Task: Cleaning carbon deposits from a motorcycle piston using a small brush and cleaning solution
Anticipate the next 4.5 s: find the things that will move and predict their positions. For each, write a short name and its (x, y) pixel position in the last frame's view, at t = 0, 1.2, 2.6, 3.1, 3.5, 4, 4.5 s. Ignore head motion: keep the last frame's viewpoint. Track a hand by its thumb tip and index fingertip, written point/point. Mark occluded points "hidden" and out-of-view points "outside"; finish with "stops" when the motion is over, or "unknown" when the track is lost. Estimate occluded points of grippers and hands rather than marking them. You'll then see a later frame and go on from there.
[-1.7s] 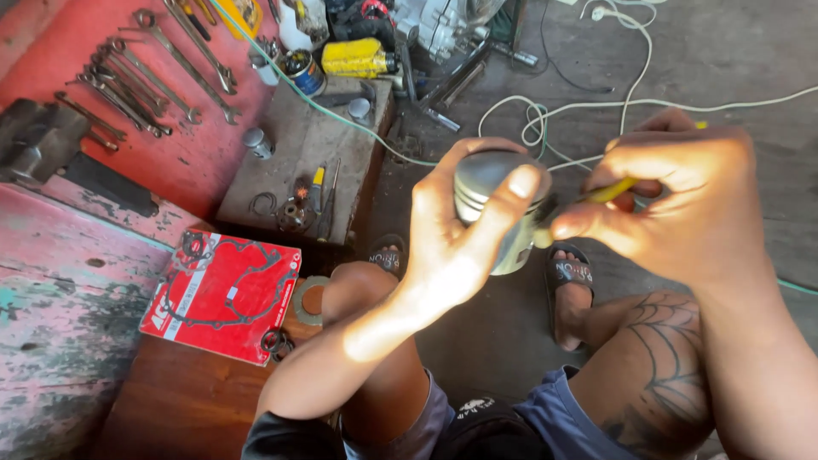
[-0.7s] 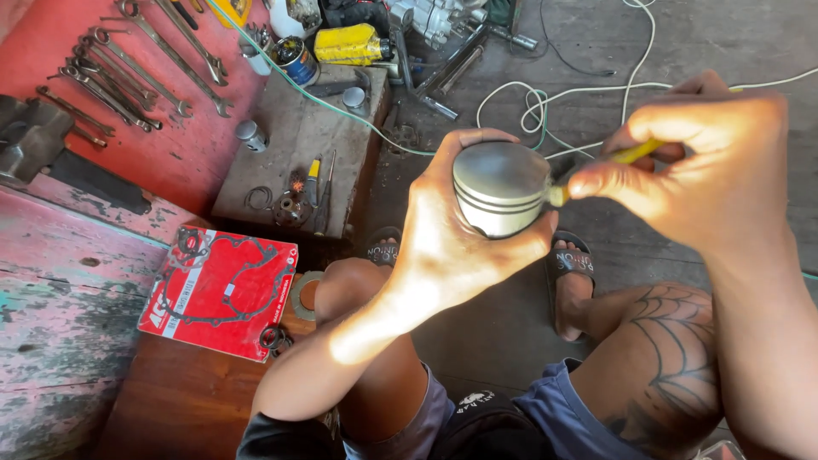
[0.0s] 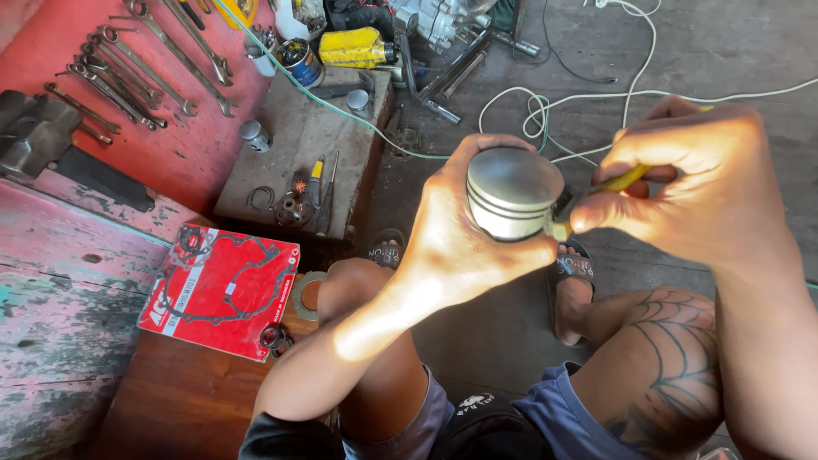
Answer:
silver motorcycle piston: (513, 193) (516, 194) (520, 208) (520, 186) (519, 186) (509, 185) (494, 170)
small yellow-handled brush: (624, 180) (647, 182) (646, 164) (644, 174) (653, 170) (654, 160) (624, 165)
left hand: (551, 239)/(530, 156) (561, 236)/(525, 155) (569, 248)/(539, 170) (566, 224)/(521, 145) (567, 217)/(518, 146) (562, 209)/(504, 141) (549, 198)/(486, 118)
right hand: (568, 219)/(616, 200) (556, 211)/(624, 195) (594, 197)/(631, 192) (559, 191)/(617, 191) (567, 190)/(631, 183) (568, 172)/(623, 171) (534, 170)/(610, 189)

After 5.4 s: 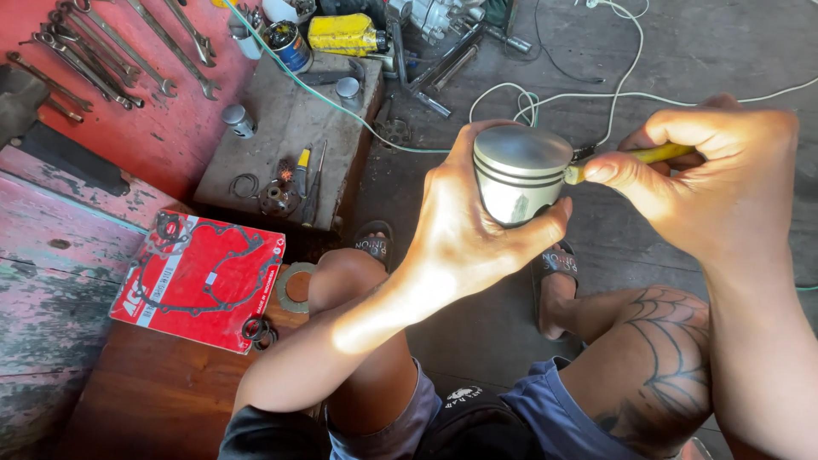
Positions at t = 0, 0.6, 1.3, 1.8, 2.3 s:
silver motorcycle piston: (520, 174) (505, 158) (524, 171) (530, 179) (536, 193)
small yellow-handled brush: (654, 153) (630, 164) (649, 178) (664, 176) (677, 185)
left hand: (565, 208)/(528, 138) (537, 186)/(482, 111) (566, 204)/(533, 134) (568, 222)/(558, 157) (577, 247)/(565, 127)
right hand: (576, 163)/(630, 175) (548, 156)/(599, 185) (556, 168)/(632, 204) (577, 172)/(657, 204) (594, 183)/(656, 212)

